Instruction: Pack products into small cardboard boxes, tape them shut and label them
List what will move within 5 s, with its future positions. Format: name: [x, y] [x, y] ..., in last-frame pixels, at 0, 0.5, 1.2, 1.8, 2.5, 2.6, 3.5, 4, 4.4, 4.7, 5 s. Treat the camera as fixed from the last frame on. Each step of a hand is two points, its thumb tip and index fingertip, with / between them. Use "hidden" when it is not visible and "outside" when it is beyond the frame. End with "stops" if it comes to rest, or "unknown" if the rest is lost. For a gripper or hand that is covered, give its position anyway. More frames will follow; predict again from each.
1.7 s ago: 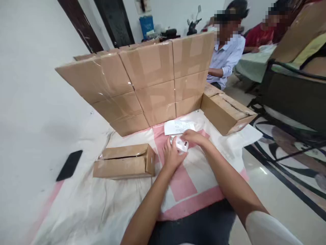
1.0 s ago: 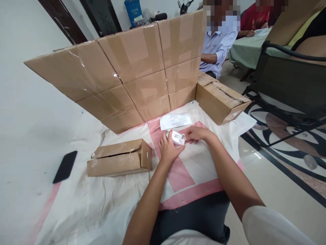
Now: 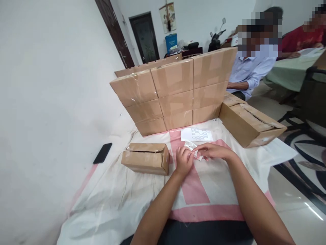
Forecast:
white sheet of labels: [197, 135] [197, 135] [197, 135] [197, 135] [197, 135] [197, 135] [193, 131] [184, 132] stops
left hand: [194, 153]/[194, 156] [135, 170]/[137, 174] [131, 148]/[131, 149] [132, 150]/[135, 142] [130, 144]/[132, 141] [121, 141]/[120, 134] [185, 137]/[185, 135] [191, 139]/[184, 131] [185, 137]/[184, 131] stops
right hand: [200, 155]/[192, 151] [149, 168]/[144, 151] [146, 167]/[143, 154] [146, 167]/[143, 155] [189, 129]/[187, 123] [197, 137]/[201, 126] [197, 131]/[192, 132] [190, 131]/[186, 129] [184, 135]/[183, 130] [184, 136]/[183, 130] [185, 135]/[185, 128]

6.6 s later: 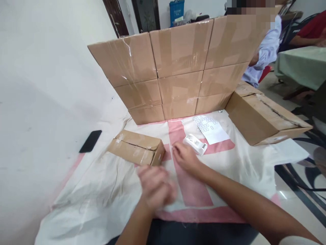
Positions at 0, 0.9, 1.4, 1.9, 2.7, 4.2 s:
small taped cardboard box: [137, 149] [140, 151] [141, 151] [141, 153] [157, 151] outside
left hand: [169, 175]/[167, 180] [112, 154]/[119, 153] [112, 154]/[120, 151] [112, 152]/[119, 151] [110, 155]/[121, 152] [123, 150]/[133, 148]
right hand: [175, 148]/[173, 151] [167, 158]/[166, 158] [164, 167]/[162, 157] [163, 180]/[159, 166] [172, 168]/[195, 136] outside

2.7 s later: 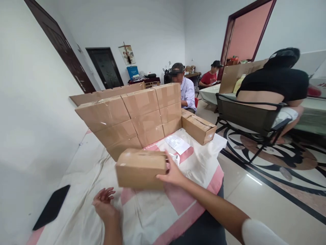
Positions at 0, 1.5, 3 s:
small taped cardboard box: [142, 169] [227, 147] [205, 136]
left hand: [93, 199]/[105, 191] [107, 188]/[116, 183] [111, 186]/[119, 183]
right hand: [156, 177]/[165, 149] [231, 156]/[253, 146] [205, 153]/[219, 143]

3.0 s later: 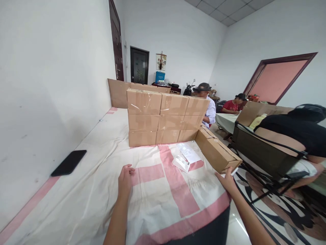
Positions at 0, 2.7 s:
small taped cardboard box: [220, 155] [213, 152]

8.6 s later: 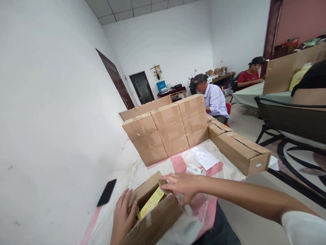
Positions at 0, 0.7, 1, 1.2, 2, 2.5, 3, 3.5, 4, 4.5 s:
small cardboard box with open flaps: [152, 211] [155, 210] [152, 198] [150, 188] [146, 186] stops
strip of clear tape: hidden hidden hidden hidden [205, 169] [209, 177] [214, 182] [213, 187] [235, 211] [176, 198]
left hand: [134, 201]/[132, 192] [150, 214]/[145, 198] [156, 209]/[149, 193] [150, 194]/[148, 184] [205, 178]/[193, 162] [205, 178]/[194, 162] [205, 179]/[195, 167] [204, 178]/[195, 167] [204, 178]/[195, 167] [177, 208]/[187, 205]
right hand: [180, 205]/[160, 190] [165, 190]/[160, 174] [195, 161]/[190, 160] [199, 158]/[198, 167] [205, 167]/[217, 170] [215, 176]/[229, 180] [221, 182]/[237, 188] [216, 188]/[230, 196] [241, 212]/[260, 230] [176, 191]/[190, 205]

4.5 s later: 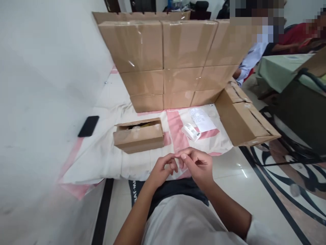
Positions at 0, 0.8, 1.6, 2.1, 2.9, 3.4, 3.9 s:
strip of clear tape: [176, 157] [140, 145] [142, 132] [142, 133] [142, 137] [145, 132] hidden
left hand: [175, 166]/[181, 161] [131, 137]/[134, 138] [139, 115]/[141, 118] [140, 116]/[142, 119] [143, 119]/[141, 124] unknown
right hand: [183, 154]/[195, 169] [150, 152]/[163, 164] [143, 148]/[145, 152] [144, 145]/[146, 150] [143, 142]/[142, 149] [147, 142]/[154, 153] [194, 125]/[195, 135]

